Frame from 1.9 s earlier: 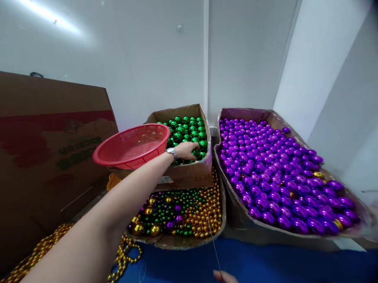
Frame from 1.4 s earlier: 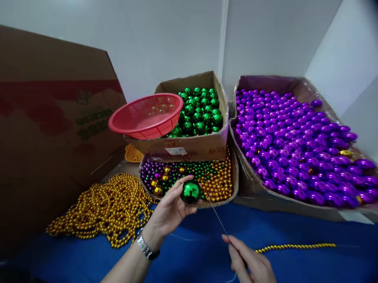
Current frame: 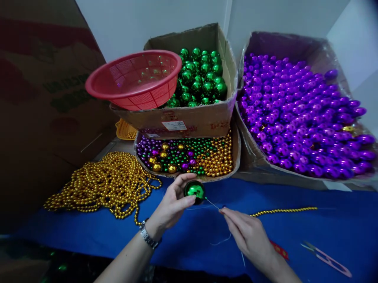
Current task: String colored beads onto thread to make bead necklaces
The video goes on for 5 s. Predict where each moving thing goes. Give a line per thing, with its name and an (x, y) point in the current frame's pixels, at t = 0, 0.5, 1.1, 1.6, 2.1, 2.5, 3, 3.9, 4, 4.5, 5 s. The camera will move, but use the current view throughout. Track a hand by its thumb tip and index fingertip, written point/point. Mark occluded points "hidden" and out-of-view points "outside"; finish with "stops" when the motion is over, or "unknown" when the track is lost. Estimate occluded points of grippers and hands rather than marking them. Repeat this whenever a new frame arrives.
long beading needle: (213, 204) (212, 207) (210, 210) (212, 212) (204, 192) (209, 191) (207, 191) (216, 181) (213, 182) (204, 190) (219, 214)
large green bead: (194, 193) (192, 197) (189, 198) (194, 202) (215, 204) (220, 203) (219, 202) (226, 194) (223, 195) (214, 200) (212, 212)
short gold bead strand with colored end beads: (276, 211) (274, 212) (270, 212) (269, 211) (273, 209) (275, 208) (276, 208) (279, 207) (279, 207) (274, 209) (273, 208)
left hand: (197, 198)/(197, 177) (199, 207)/(197, 182) (197, 208)/(195, 184) (201, 221)/(200, 186) (194, 170)/(197, 168) (198, 172)/(200, 171) (205, 170)/(207, 170) (205, 165)/(209, 163) (201, 167)/(204, 164) (200, 181)/(201, 175) (205, 201)/(207, 202)
right hand: (229, 219)/(219, 211) (228, 223)/(219, 214) (225, 224)/(216, 217) (224, 223)/(215, 216) (227, 222)/(221, 219) (232, 220)/(225, 218) (231, 220)/(224, 218) (235, 216)/(228, 211) (233, 216)/(226, 211) (228, 220)/(220, 212) (228, 224)/(219, 216)

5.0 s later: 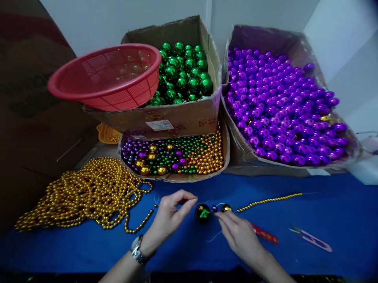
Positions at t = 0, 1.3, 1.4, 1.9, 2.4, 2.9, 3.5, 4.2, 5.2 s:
long beading needle: (211, 213) (266, 181) (277, 175) (262, 174) (252, 173) (245, 172) (224, 186) (204, 197) (204, 186)
large green bead: (203, 213) (251, 213) (241, 210) (226, 196) stops
medium purple bead: hidden hidden hidden hidden hidden (179, 167) (180, 159) (184, 175) (214, 199)
short gold bead strand with colored end beads: (263, 201) (271, 196) stops
left hand: (196, 202)/(198, 203) (247, 227)/(237, 181) (253, 222)/(248, 185) (226, 198)/(229, 195) (186, 185)/(188, 178) (174, 168)/(174, 165) (185, 163)/(185, 155) (181, 172)/(185, 166) (175, 164)/(177, 158)
right hand: (221, 222)/(212, 214) (255, 184)/(243, 181) (263, 182)/(248, 178) unknown

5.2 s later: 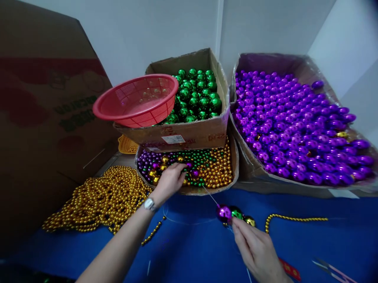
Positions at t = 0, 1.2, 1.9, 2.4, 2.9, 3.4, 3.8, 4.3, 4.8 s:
long beading needle: (214, 200) (209, 203) (209, 197) (206, 198) (206, 199) (221, 227) hidden hidden hidden
medium purple bead: (224, 214) (219, 216) (223, 215) (220, 216) (221, 216) (213, 223) (206, 242) (194, 218) (196, 222)
small green bead: hidden (194, 188) (214, 202) (211, 203) (211, 204) (204, 211) (197, 231) (185, 215) (202, 231)
medium gold bead: hidden hidden hidden (192, 183) (193, 189) (194, 226) (195, 248) (180, 223) hidden
left hand: (186, 176)/(188, 170) (192, 187)/(196, 184) (191, 182)/(191, 176) (188, 173)/(196, 174) (191, 180)/(199, 180) (201, 213)/(202, 201) (203, 234)/(206, 226) (194, 219)/(192, 214) (198, 234)/(205, 223)
right hand: (237, 232)/(228, 221) (234, 232)/(224, 224) (234, 227)/(224, 223) (233, 229)/(224, 225) (233, 229)/(224, 226) (227, 238)/(220, 242) (218, 253)/(216, 257) (241, 246)/(238, 249) (245, 249)/(238, 250)

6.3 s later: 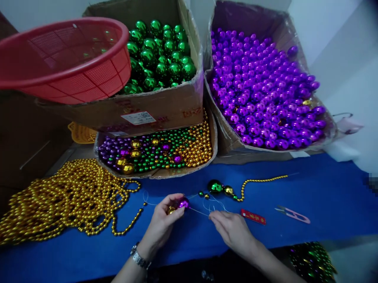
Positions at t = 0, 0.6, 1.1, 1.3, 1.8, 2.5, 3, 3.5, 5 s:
long beading needle: (198, 211) (198, 202) (207, 193) (201, 198) (198, 200) (197, 202) (193, 201) (193, 202) (193, 207)
medium purple bead: (184, 204) (207, 208) (217, 203) (213, 205) (209, 207) (206, 207) (208, 207) (210, 208) (206, 212)
small green bead: (201, 193) (201, 193) (199, 193) (187, 189) (182, 191) (188, 198) (198, 203) (200, 205) (197, 208)
medium gold bead: (171, 211) (177, 209) (191, 199) (180, 201) (176, 204) (176, 204) (177, 203) (174, 201) (180, 202)
left hand: (185, 208)/(184, 196) (180, 197)/(183, 198) (200, 194)/(202, 190) (186, 190)/(189, 186) (182, 192)/(185, 188) (188, 200)/(185, 190) (183, 206)/(181, 191) (179, 204)/(181, 190) (186, 206)/(184, 192)
right hand: (215, 219)/(210, 221) (221, 215)/(215, 219) (228, 212)/(222, 215) (225, 214)/(219, 218) (222, 216)/(215, 217) (220, 216)/(213, 217) (222, 215)/(214, 215) (225, 215)/(217, 213) (217, 215)/(210, 217)

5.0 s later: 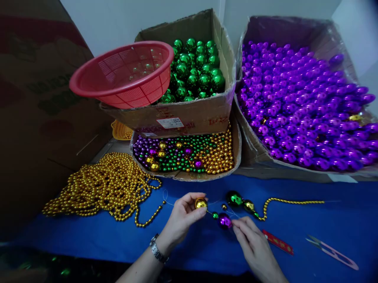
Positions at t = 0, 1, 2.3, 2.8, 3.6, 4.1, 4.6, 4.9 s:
long beading needle: (211, 213) (210, 211) (211, 185) (213, 185) (213, 184) (215, 184) (213, 184) (211, 185)
medium purple bead: (224, 222) (220, 222) (232, 213) (233, 214) (234, 213) (237, 215) (234, 212) (231, 213)
small green bead: (216, 215) (213, 215) (225, 203) (226, 205) (227, 204) (230, 205) (226, 203) (225, 204)
medium gold bead: (201, 205) (204, 206) (217, 193) (218, 193) (218, 193) (221, 193) (218, 192) (216, 193)
left hand: (207, 211)/(205, 196) (209, 210)/(206, 195) (191, 160)/(194, 157) (183, 147)/(185, 146) (194, 153)/(193, 152) (181, 144)/(182, 144) (172, 146)/(173, 146) (177, 151)/(176, 150)
right hand: (236, 227)/(229, 227) (228, 229)/(222, 220) (241, 220)/(235, 206) (243, 221)/(236, 208) (243, 221)/(237, 208) (245, 221)/(238, 207) (243, 219)/(237, 207) (240, 220)/(234, 207)

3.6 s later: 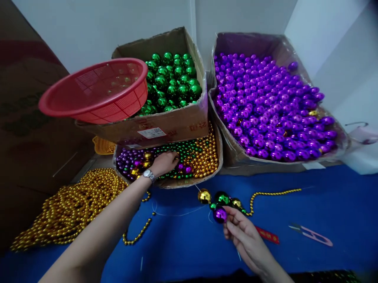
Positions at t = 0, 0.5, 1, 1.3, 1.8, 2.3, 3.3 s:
long beading needle: (198, 189) (201, 189) (200, 189) (198, 190) (195, 190) (187, 192) (204, 214)
medium purple bead: (220, 215) (222, 216) (220, 214) (217, 215) (215, 214) (212, 217) (212, 223)
small green bead: (213, 207) (215, 207) (213, 206) (211, 207) (208, 205) (203, 209) (206, 217)
medium gold bead: (204, 197) (207, 197) (204, 196) (202, 197) (199, 196) (194, 200) (199, 211)
small purple bead: hidden hidden hidden hidden (173, 171) (178, 187) (192, 205)
left hand: (179, 160)/(179, 159) (165, 153)/(167, 153) (157, 156)/(159, 156) (163, 161)/(162, 160) (171, 168)/(175, 165) (177, 186)/(181, 181) (193, 203)/(193, 202)
right hand: (228, 221)/(223, 208) (229, 220)/(224, 207) (229, 219)/(224, 208) (226, 220)/(221, 208) (224, 218)/(220, 207) (221, 220)/(217, 209) (218, 224)/(214, 216)

